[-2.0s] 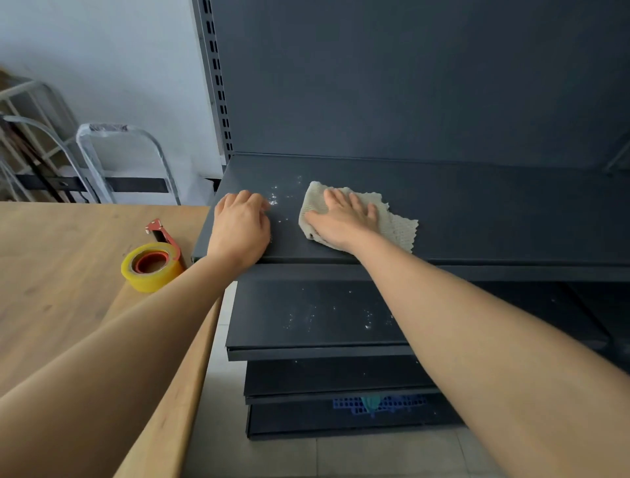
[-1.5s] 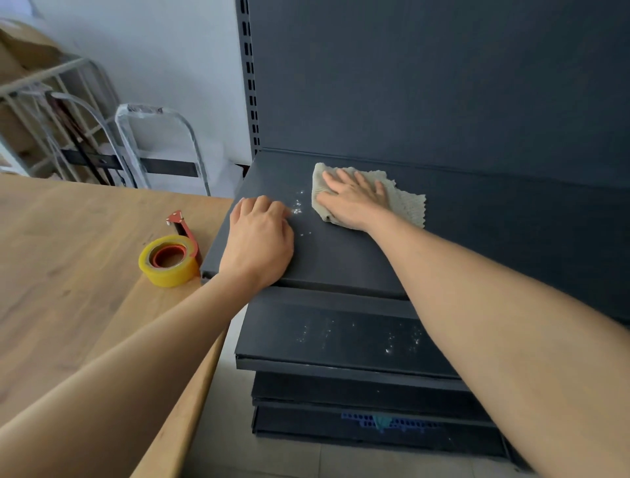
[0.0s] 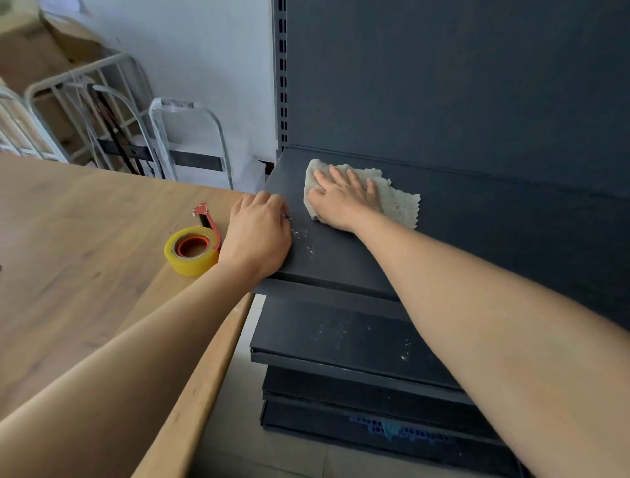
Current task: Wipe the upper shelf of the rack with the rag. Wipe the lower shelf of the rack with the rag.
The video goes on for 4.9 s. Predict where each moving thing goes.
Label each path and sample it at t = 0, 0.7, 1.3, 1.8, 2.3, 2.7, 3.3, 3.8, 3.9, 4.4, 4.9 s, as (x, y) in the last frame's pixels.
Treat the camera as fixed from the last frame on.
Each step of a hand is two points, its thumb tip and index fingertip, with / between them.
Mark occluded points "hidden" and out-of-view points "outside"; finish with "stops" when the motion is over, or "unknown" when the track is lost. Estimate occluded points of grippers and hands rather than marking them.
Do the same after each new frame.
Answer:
beige ribbed rag: (358, 196) (357, 214) (328, 229) (346, 187) (323, 189) (309, 215) (283, 252) (298, 241) (301, 247) (356, 331) (314, 335)
left hand: (280, 209)/(283, 206) (274, 211)/(277, 206) (248, 226)/(258, 214) (257, 215)/(264, 206) (252, 216)/(260, 206) (212, 254)/(229, 236) (236, 248)/(247, 228) (328, 249)/(308, 225) (327, 253)/(316, 232) (373, 355)/(368, 317) (319, 345)/(310, 327)
right hand: (319, 188)/(319, 168) (314, 211)/(308, 187) (275, 223)/(279, 195) (303, 184)/(306, 163) (285, 192)/(272, 174) (265, 219)/(253, 199) (305, 207)/(302, 215) (389, 269)/(402, 282) (397, 274)/(412, 292) (436, 368)/(441, 379) (392, 367)/(388, 346)

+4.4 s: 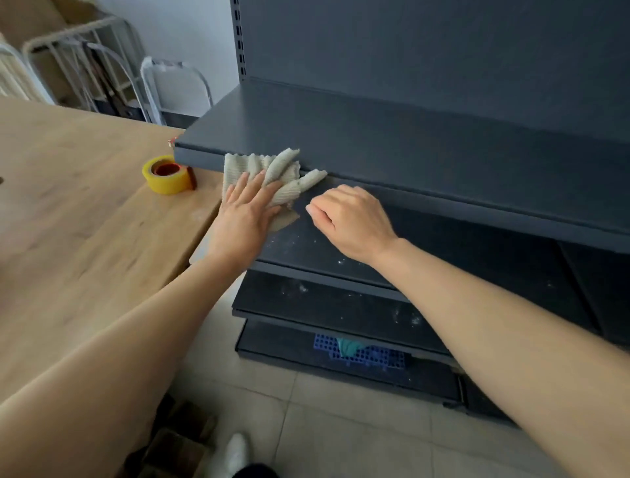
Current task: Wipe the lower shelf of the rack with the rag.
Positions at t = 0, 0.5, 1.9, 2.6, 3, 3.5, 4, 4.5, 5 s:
beige ribbed rag: (266, 185) (256, 225) (278, 224) (296, 244) (336, 256) (381, 262) (352, 250) (372, 243) (423, 250)
left hand: (277, 202)/(277, 179) (258, 230)/(254, 220) (297, 226)/(292, 213) (313, 252)/(309, 235) (355, 263)/(347, 244) (402, 273)/(394, 252) (376, 261)/(361, 238) (391, 253)/(382, 232) (443, 266)/(439, 244)
right hand: (314, 203)/(327, 222) (318, 252)/(319, 241) (306, 255)/(314, 243) (357, 268)/(369, 247) (378, 278)/(396, 249) (405, 283)/(422, 253) (404, 283)/(415, 264) (402, 277)/(415, 262) (444, 275)/(458, 260)

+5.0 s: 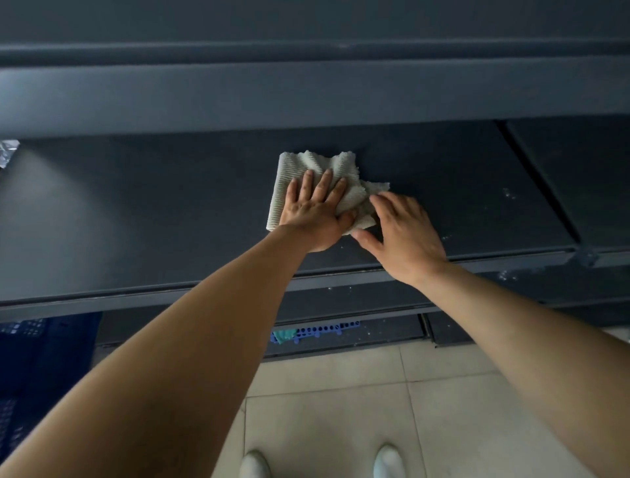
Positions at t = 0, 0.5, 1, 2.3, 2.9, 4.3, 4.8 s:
beige ribbed rag: (321, 192) (287, 230) (373, 237) (380, 197) (455, 208) (524, 201) (538, 223)
left hand: (354, 210)/(344, 175) (316, 247)/(306, 209) (409, 246)/(389, 211) (420, 206)/(394, 174) (488, 219)/(475, 187) (558, 209)/(540, 178) (572, 233)/(552, 200)
right hand: (353, 228)/(373, 195) (352, 269)/(370, 214) (425, 268)/(437, 209) (464, 240)/(482, 199) (502, 249)/(536, 197) (571, 246)/(582, 199) (571, 253)/(584, 202)

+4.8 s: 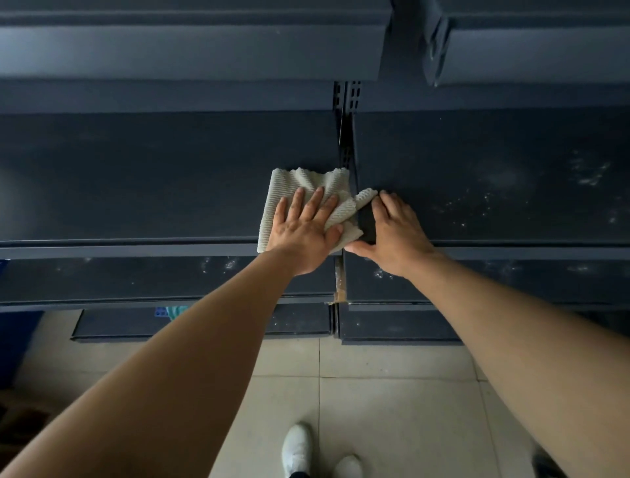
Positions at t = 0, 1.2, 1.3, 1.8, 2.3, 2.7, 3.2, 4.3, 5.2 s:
beige ribbed rag: (312, 210) (310, 170) (311, 175) (316, 195) (432, 197) (413, 196) (439, 192) (452, 176) (445, 144)
left hand: (339, 221)/(334, 189) (337, 178)/(329, 151) (338, 186)/(331, 158) (337, 181)/(324, 171) (473, 205)/(455, 176) (444, 205)/(427, 177) (480, 202)/(457, 170) (486, 189)/(478, 159) (483, 152)/(469, 126)
right hand: (344, 241)/(377, 193) (350, 223)/(372, 182) (351, 222)/(375, 184) (384, 223)/(399, 180) (488, 223)/(505, 167) (492, 230)/(506, 167) (492, 229)/(509, 165) (488, 233)/(502, 155) (501, 192)/(512, 148)

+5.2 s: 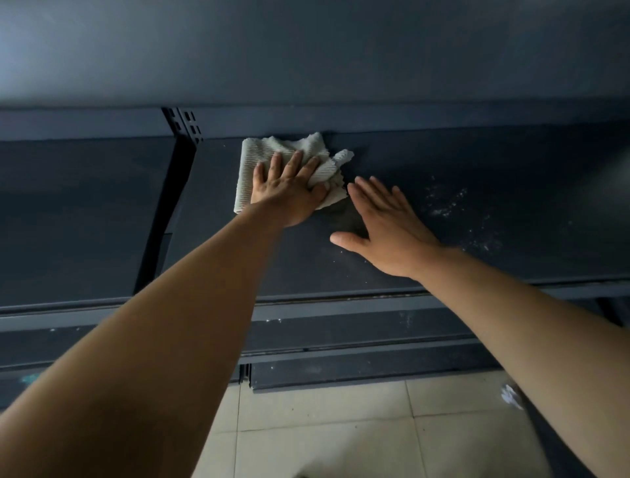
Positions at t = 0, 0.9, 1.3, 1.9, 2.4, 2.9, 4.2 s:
beige ribbed rag: (288, 173) (349, 244) (390, 246) (366, 247) (346, 247) (398, 244) (412, 229)
left hand: (327, 182)/(316, 153) (393, 255)/(374, 216) (436, 257)/(416, 217) (410, 258)/(389, 219) (393, 256)/(367, 217) (449, 258)/(419, 216) (464, 241)/(429, 200)
right hand: (332, 232)/(350, 178) (434, 289)/(456, 212) (442, 287)/(465, 206) (438, 288)/(457, 208) (442, 288)/(458, 208) (496, 293)/(516, 206) (491, 291)/(512, 215)

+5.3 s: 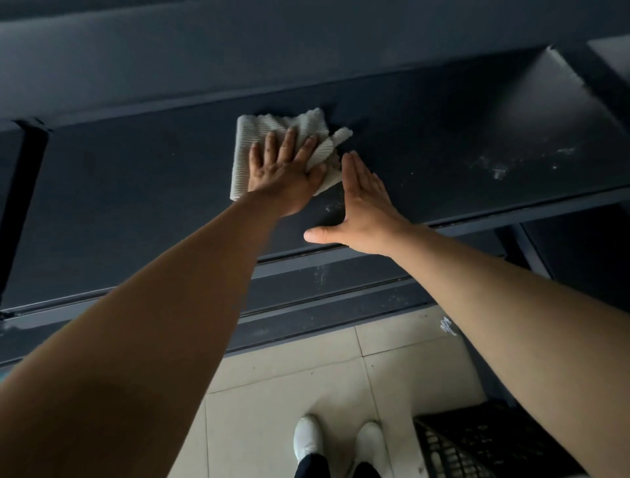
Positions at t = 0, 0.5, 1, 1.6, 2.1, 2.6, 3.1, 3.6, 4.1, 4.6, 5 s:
beige ribbed rag: (285, 155) (288, 181) (286, 202) (409, 169) (373, 176) (363, 166) (467, 137) (455, 155) (436, 175) (504, 160) (517, 156)
left hand: (324, 163)/(314, 131) (321, 195)/(316, 159) (330, 211)/(306, 173) (458, 180)/(437, 143) (414, 189)/(391, 151) (411, 168)/(377, 135) (516, 153)/(494, 116) (495, 172)/(477, 135) (478, 190)/(456, 151) (555, 174)/(530, 137) (506, 141)/(496, 122)
right hand: (302, 234)/(344, 152) (328, 237)/(366, 155) (365, 234)/(385, 157) (439, 226)/(458, 137) (436, 227)/(451, 140) (456, 186)/(469, 120) (511, 176)/(535, 108) (514, 196)/(543, 119) (494, 212)/(517, 133) (546, 203)/(578, 132) (549, 168)/(557, 121)

